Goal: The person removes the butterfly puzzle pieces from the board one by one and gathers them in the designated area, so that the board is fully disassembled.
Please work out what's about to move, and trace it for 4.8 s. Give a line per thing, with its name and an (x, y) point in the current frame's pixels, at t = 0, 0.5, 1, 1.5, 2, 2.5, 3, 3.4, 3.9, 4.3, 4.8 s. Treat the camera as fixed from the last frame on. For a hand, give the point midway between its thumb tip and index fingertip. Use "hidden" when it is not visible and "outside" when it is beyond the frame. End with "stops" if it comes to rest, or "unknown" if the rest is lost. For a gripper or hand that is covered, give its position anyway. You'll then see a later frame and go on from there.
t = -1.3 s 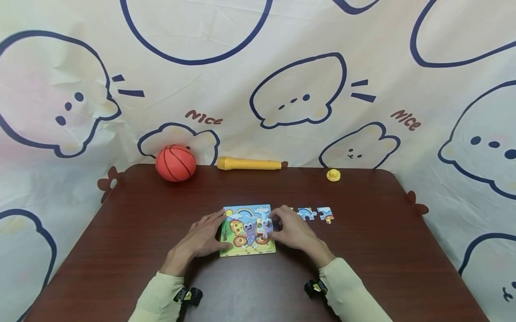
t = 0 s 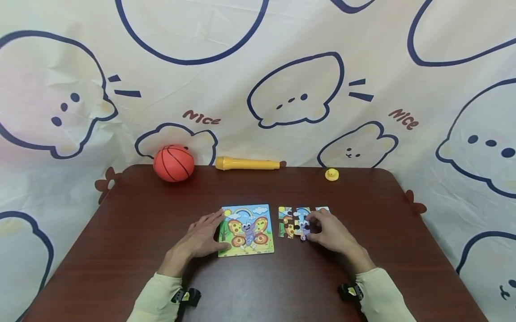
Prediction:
right hand: (302, 229) (307, 232) (302, 228) (285, 226) (272, 228) (260, 228) (257, 228) (256, 229) (257, 229) (259, 226) (262, 223)

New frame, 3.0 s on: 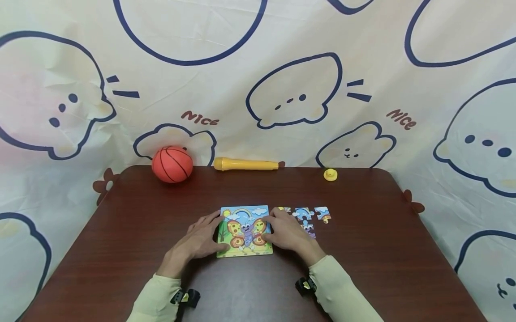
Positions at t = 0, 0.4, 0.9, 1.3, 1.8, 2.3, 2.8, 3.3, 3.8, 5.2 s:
puzzle piece with yellow wing: (261, 228) (261, 228) (261, 227) (261, 226) (263, 223) (278, 222) (296, 219) (315, 221) (327, 227) hidden
right hand: (256, 228) (255, 230) (256, 229) (258, 226) (261, 224) (273, 220) (293, 218) (311, 219) (324, 222) (299, 226)

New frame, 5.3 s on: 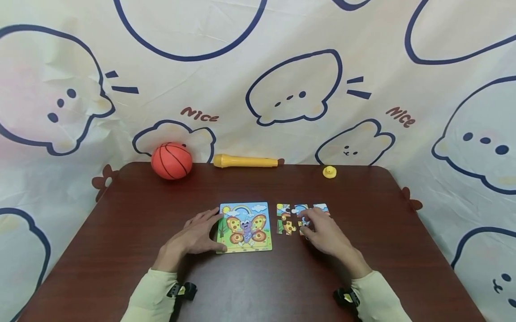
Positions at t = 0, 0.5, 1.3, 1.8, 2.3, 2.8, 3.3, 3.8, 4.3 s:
green grass corner puzzle piece: (228, 242) (228, 242) (228, 242) (228, 242) (228, 242) (229, 240) (242, 241) (267, 240) (282, 245)
right hand: (294, 223) (260, 230) (230, 241) (229, 240) (228, 241) (226, 237) (238, 237) (263, 237) (280, 242)

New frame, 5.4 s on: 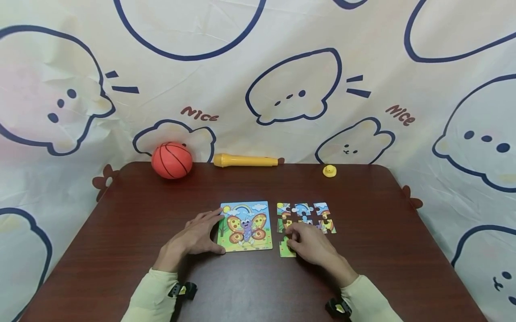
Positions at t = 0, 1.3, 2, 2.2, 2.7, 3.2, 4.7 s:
puzzle piece with purple butterfly tail: (245, 241) (245, 241) (246, 241) (246, 240) (246, 239) (253, 235) (303, 240)
right hand: (281, 239) (247, 238) (244, 238) (244, 237) (244, 236) (251, 234) (300, 237)

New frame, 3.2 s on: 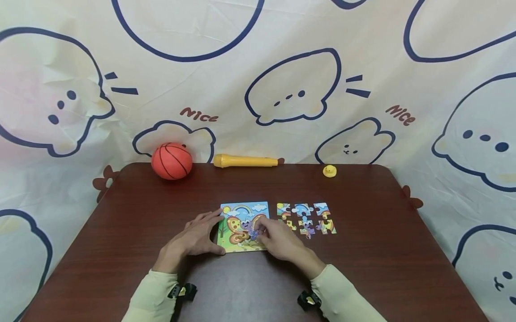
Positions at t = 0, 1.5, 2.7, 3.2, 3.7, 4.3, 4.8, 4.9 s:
puzzle piece with purple butterfly tail: (252, 236) (302, 240) (309, 247) hidden hidden (315, 247) stops
right hand: (250, 234) (299, 238) (295, 237) (275, 236) (261, 238) stops

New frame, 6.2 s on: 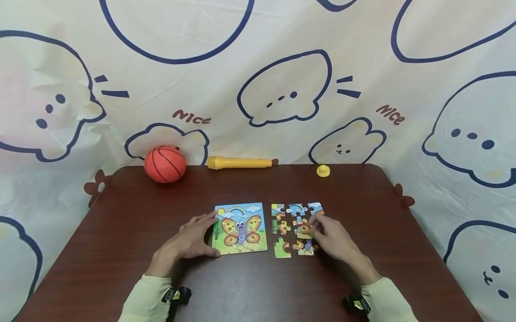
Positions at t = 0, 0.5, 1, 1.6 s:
corner puzzle piece with orange wing: (306, 230) (320, 237) (327, 243) (327, 245)
right hand: (303, 229) (318, 234) (326, 238) (326, 236)

